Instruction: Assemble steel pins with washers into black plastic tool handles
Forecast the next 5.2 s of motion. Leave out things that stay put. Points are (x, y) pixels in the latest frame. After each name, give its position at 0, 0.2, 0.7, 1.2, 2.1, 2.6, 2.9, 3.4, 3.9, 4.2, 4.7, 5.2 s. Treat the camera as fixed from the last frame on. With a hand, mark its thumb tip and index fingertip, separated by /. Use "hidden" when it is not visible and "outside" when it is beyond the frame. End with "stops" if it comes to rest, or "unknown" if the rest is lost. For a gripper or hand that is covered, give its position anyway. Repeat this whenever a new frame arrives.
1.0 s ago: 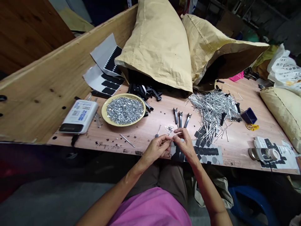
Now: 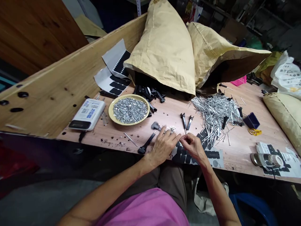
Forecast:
black handle with steel pin: (159, 128) (163, 142) (157, 151) (161, 152) (161, 153) (166, 151) (166, 151) (166, 149) (143, 141) stops
black handle with steel pin: (184, 121) (184, 121) (184, 121) (184, 121) (184, 121) (184, 121) (184, 121) (184, 121) (184, 121) (184, 120) (159, 135) (162, 150)
left hand: (174, 140)/(181, 136) (172, 138)/(175, 138) (171, 137)/(171, 137) (177, 140)/(180, 140) (178, 144)/(179, 138) (179, 145)/(177, 147) (180, 145)/(178, 146) (178, 144)/(177, 146) (151, 130)/(152, 131) (151, 128)/(152, 128) (173, 145)/(181, 140) (172, 138)/(172, 140)
right hand: (181, 137)/(180, 141) (180, 129)/(176, 130) (177, 129)/(175, 130) (177, 134)/(182, 134) (179, 139)/(175, 136) (179, 140)/(178, 142) (180, 138)/(179, 140) (179, 138)/(176, 137) (185, 132)/(185, 133) (186, 130)/(185, 132) (182, 146)/(181, 150) (176, 126)/(174, 126)

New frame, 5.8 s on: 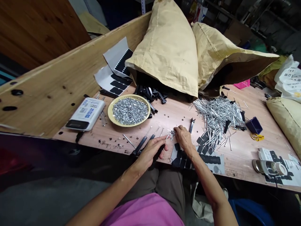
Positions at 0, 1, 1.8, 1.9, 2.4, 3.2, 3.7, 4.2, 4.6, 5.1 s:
black handle with steel pin: (159, 153) (164, 154) (165, 157) (165, 158) (167, 160) (173, 155) (174, 157) stops
left hand: (168, 140)/(171, 136) (175, 143)/(177, 137) (176, 145)/(178, 138) (176, 146)/(178, 138) (178, 149)/(182, 146) (174, 152)/(180, 146) (180, 152)/(183, 153) (179, 153)/(181, 153) (177, 154)/(181, 150) (181, 155)/(182, 157)
right hand: (176, 132)/(174, 132) (177, 136)/(182, 133) (179, 142)/(178, 139) (180, 142)/(178, 138) (180, 144)/(178, 144) (181, 146)/(179, 146) (181, 148)/(180, 150) (182, 150)/(179, 149) (182, 149)/(180, 148) (183, 151)/(179, 152)

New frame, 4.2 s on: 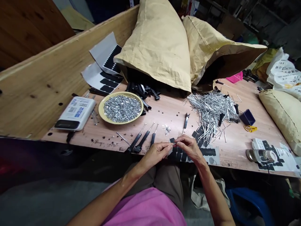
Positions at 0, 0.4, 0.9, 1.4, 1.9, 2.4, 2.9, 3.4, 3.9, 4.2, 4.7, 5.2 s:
black handle with steel pin: (166, 149) (168, 148) (167, 149) (167, 149) (167, 149) (167, 148) (153, 141) (149, 140) (145, 139) stops
black handle with steel pin: (186, 121) (186, 121) (186, 121) (186, 121) (186, 121) (186, 121) (186, 121) (186, 120) (162, 132) (158, 153) (151, 156) (151, 154)
left hand: (174, 146)/(176, 147) (172, 147)/(176, 144) (175, 147)/(177, 150) (174, 146)/(177, 146) (175, 145)/(178, 149) (175, 143)/(177, 145) (162, 138)/(164, 142) (154, 128)/(155, 127) (176, 149)/(183, 140) (170, 145)/(173, 149) (166, 138)/(167, 137) (163, 136)/(164, 135)
right hand: (176, 143)/(173, 142) (176, 142)/(175, 141) (177, 144)/(174, 145) (177, 142)/(175, 144) (177, 143)/(174, 142) (177, 140)/(175, 138) (175, 131)/(172, 128) (179, 128)/(179, 128) (180, 142)/(182, 147) (176, 132)/(172, 132) (171, 131)/(169, 132) (170, 133)/(168, 132)

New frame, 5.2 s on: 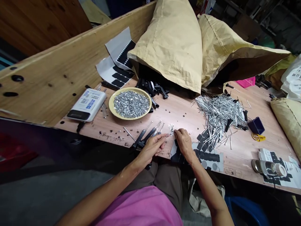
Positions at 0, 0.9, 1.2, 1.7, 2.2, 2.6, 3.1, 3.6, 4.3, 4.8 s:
black handle with steel pin: (156, 154) (166, 149) (166, 150) (168, 147) (169, 151) (170, 151) (171, 151) (170, 148) stops
left hand: (168, 136)/(169, 135) (178, 141)/(178, 139) (178, 142)/(179, 139) (178, 141)/(178, 138) (179, 145)/(181, 143) (180, 148)/(182, 146) (179, 148)/(182, 146) (178, 145)/(182, 143) (180, 147)/(183, 146) (180, 143)/(183, 141)
right hand: (175, 134)/(173, 133) (179, 137)/(183, 135) (180, 138)/(183, 136) (178, 144)/(174, 138) (181, 141)/(177, 140) (181, 144)/(179, 144) (182, 144)/(179, 144) (182, 142)/(178, 141) (181, 144)/(181, 142) (185, 139)/(181, 137)

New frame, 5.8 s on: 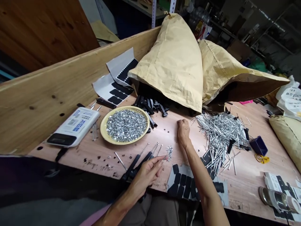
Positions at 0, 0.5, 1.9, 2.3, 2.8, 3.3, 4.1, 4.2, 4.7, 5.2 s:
black handle with steel pin: (150, 177) (152, 180) (168, 186) (168, 188) (168, 181) (167, 179) (173, 193) (176, 198) outside (195, 222)
left hand: (166, 161)/(167, 158) (169, 163)/(171, 156) (181, 183)/(182, 176) (181, 184)/(180, 180) (178, 178)/(181, 174) (177, 174)/(179, 175) (180, 193)/(180, 190) (179, 199)/(178, 193) outside (178, 220)/(180, 213)
right hand: (180, 124)/(175, 125) (178, 138)/(177, 135) (184, 176)/(179, 174) (183, 176)/(179, 175) (184, 171)/(179, 164) (178, 169)/(176, 168) (186, 183)/(188, 178) (185, 195)/(189, 186) outside/(177, 225) (194, 215)/(188, 217)

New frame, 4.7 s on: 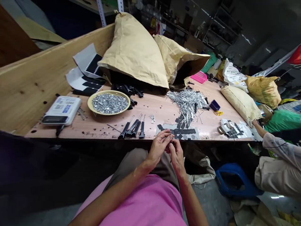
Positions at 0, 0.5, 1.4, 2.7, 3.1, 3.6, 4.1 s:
black handle with steel pin: (170, 142) (180, 147) hidden (189, 164) hidden hidden hidden
black handle with steel pin: (142, 130) (142, 130) (142, 130) (139, 133) (149, 128) (163, 145) (175, 147)
left hand: (172, 136)/(172, 136) (167, 143)/(169, 143) (152, 126)/(155, 127) (143, 124)/(143, 125) (149, 118)/(147, 120) (164, 136)/(162, 140) (165, 141)/(166, 143)
right hand: (169, 144)/(166, 141) (178, 144)/(176, 148) (171, 145)/(168, 150) (189, 149)/(184, 153) (182, 140)/(180, 138) (166, 147)/(165, 143) (173, 143)/(171, 146)

